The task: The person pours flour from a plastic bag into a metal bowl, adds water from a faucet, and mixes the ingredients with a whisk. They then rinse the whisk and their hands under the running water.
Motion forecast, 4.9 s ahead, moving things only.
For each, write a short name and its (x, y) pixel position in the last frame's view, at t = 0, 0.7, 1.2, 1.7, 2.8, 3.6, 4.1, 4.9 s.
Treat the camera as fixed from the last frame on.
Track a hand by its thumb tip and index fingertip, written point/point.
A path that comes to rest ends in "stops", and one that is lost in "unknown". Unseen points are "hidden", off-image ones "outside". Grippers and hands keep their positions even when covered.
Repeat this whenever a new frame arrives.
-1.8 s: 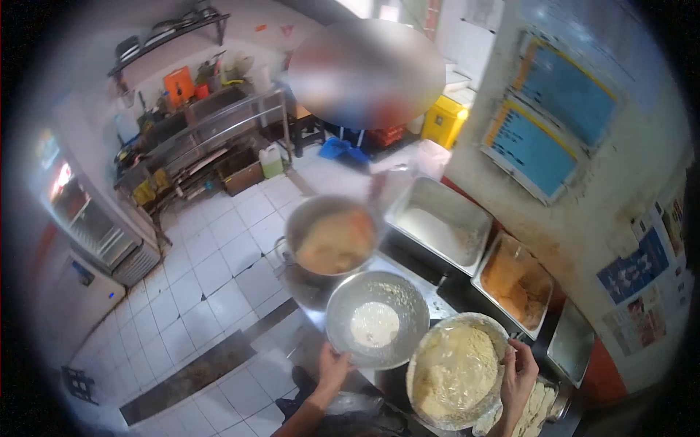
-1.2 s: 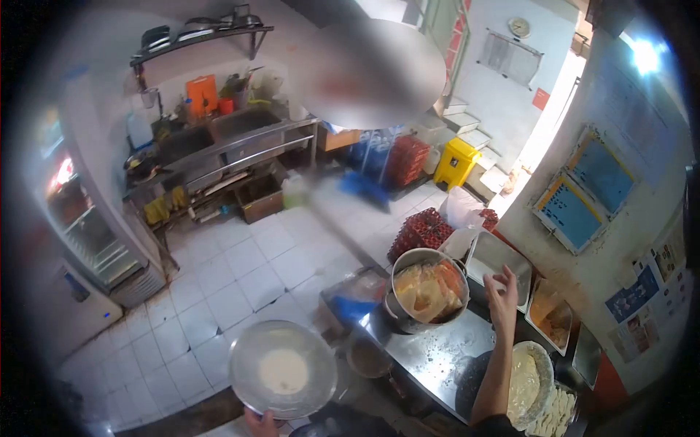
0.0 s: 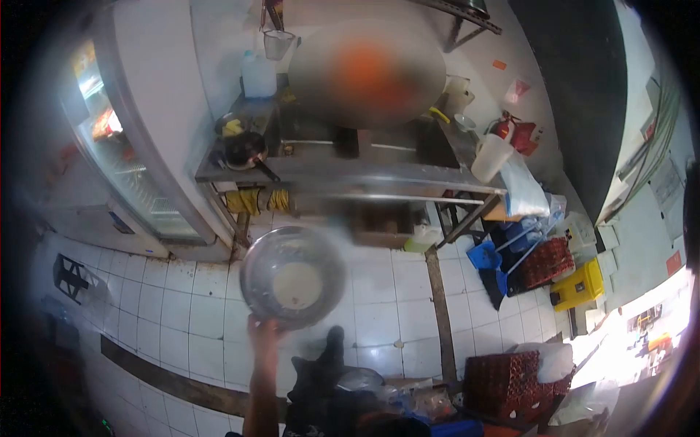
metal mixing bowl: (292, 279) (365, 148) stops
clear plastic flour bag: (580, 404) (534, 245) (480, 161) (398, 130) (385, 115) (382, 109) (381, 108) (396, 120)
left hand: (273, 316)/(264, 310) (354, 161)/(347, 157) (382, 144)/(364, 133) (397, 135)/(409, 144) (381, 115)/(406, 114) (384, 111)/(414, 109) (388, 107)/(408, 106) (372, 128)/(393, 134)
right hand: (603, 404)/(606, 403) (566, 224)/(568, 228) (503, 150)/(507, 149) (404, 96)/(406, 94) (391, 88)/(396, 87) (383, 85)/(386, 82) (384, 81)/(386, 77) (412, 96)/(414, 98)

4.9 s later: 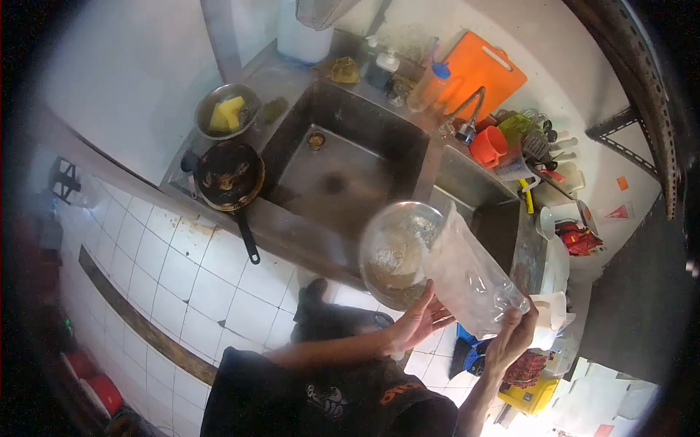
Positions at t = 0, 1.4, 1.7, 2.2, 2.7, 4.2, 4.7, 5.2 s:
metal mixing bowl: (402, 253) (402, 253) (402, 253) (402, 253) (402, 253) (434, 196) (437, 183) (439, 182)
clear plastic flour bag: (472, 275) (462, 316) (445, 387) outside outside hidden hidden hidden
chrome faucet: (471, 118) hidden hidden hidden hidden (434, 129) (442, 134) (442, 135)
left hand: (428, 280)/(453, 284) (396, 279)/(420, 283) (412, 316)/(431, 322) (443, 419)/(441, 422) (323, 337)/(328, 328) (409, 218)/(403, 221) (414, 204)/(409, 206) (412, 201)/(412, 206)
right hand: (519, 306)/(521, 291) (463, 355)/(457, 343) (426, 413)/(430, 405) outside outside (443, 133)/(455, 122) (456, 138)/(450, 130) (451, 135)/(447, 128)

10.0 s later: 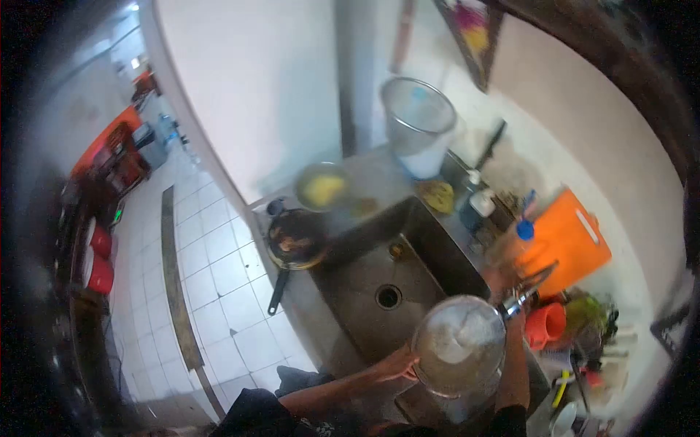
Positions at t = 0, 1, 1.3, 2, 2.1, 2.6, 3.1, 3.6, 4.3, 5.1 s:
metal mixing bowl: (459, 346) (461, 347) (462, 352) (444, 356) (441, 358) (413, 369) (425, 376) (437, 379) (417, 369) (424, 370)
metal whisk: hidden hidden hidden (606, 314) (605, 315) (655, 328) (496, 428) (429, 396) (447, 387) (459, 367)
left hand: (424, 350)/(424, 345) (421, 354)/(422, 345) (421, 362)/(422, 365) (404, 357)/(403, 359) (400, 360)/(399, 365) (362, 366)/(366, 361) (379, 370)/(374, 348) (410, 425)/(420, 405) (370, 373)/(366, 352) (377, 368)/(378, 350)
right hand: (507, 306)/(511, 300) (519, 298)/(517, 293) (524, 321)/(534, 312) (601, 326)/(607, 329) (603, 326)/(606, 327) unknown

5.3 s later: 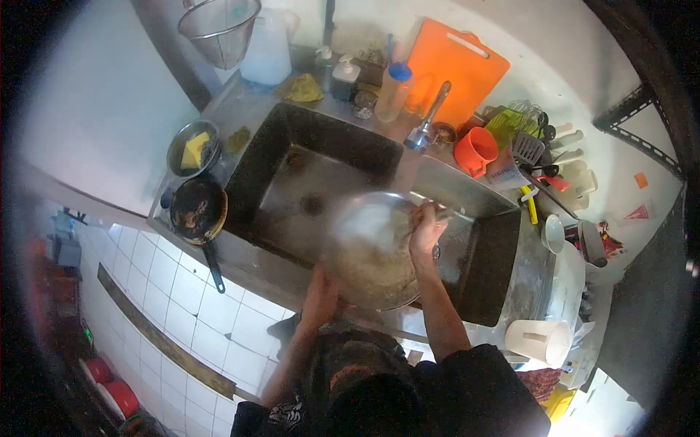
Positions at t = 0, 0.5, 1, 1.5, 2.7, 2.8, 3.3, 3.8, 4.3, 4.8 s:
metal mixing bowl: (377, 251) (377, 252) (379, 251) (379, 251) (380, 248) (380, 249) (384, 251) (384, 248) (384, 237) (387, 235)
metal whisk: (421, 224) (425, 223) (408, 229) (415, 231) (410, 239) (419, 237) (432, 240) (409, 228) (405, 223) (439, 245)
left hand: (337, 277)/(329, 265) (350, 282)/(331, 260) (346, 279)/(328, 258) (346, 279)/(329, 256) (357, 283)/(342, 251) (357, 286)/(339, 254) (352, 279)/(344, 254) (352, 274)/(346, 256) (350, 260)/(344, 242) (351, 261)/(342, 242)
right hand: (420, 204)/(418, 213) (433, 194)/(428, 203) (405, 196)/(404, 198) (415, 201)/(413, 209) (408, 217)/(407, 229) (422, 213)/(418, 225) (431, 215)/(430, 226) (416, 199)/(415, 208) (410, 198)/(410, 207) (448, 223)/(446, 232)

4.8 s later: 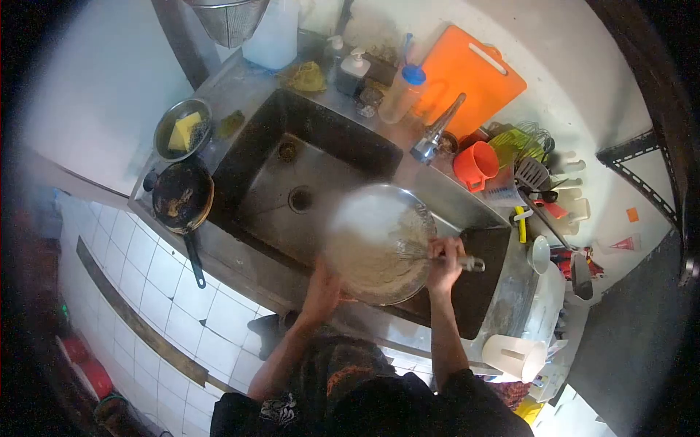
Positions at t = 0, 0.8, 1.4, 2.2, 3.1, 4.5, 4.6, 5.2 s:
metal mixing bowl: (380, 244) (386, 220) (386, 216) (389, 216) (390, 220) (389, 222) (390, 221) (385, 230)
metal whisk: (431, 259) (434, 242) (434, 242) (433, 214) (419, 212) (424, 201) (420, 210) (411, 237)
left hand: (340, 268)/(332, 246) (347, 235)/(341, 220) (345, 233)/(339, 219) (354, 238)/(342, 219) (354, 244)/(344, 224) (360, 245)/(347, 226) (359, 245)/(346, 227) (350, 254)/(340, 232)
right hand: (445, 241)/(441, 249) (439, 154)/(445, 141) (440, 179)/(449, 176) (460, 198)/(451, 213) (440, 189)/(436, 203) (441, 186)/(436, 190) (439, 190)/(434, 194) (431, 211)/(428, 222)

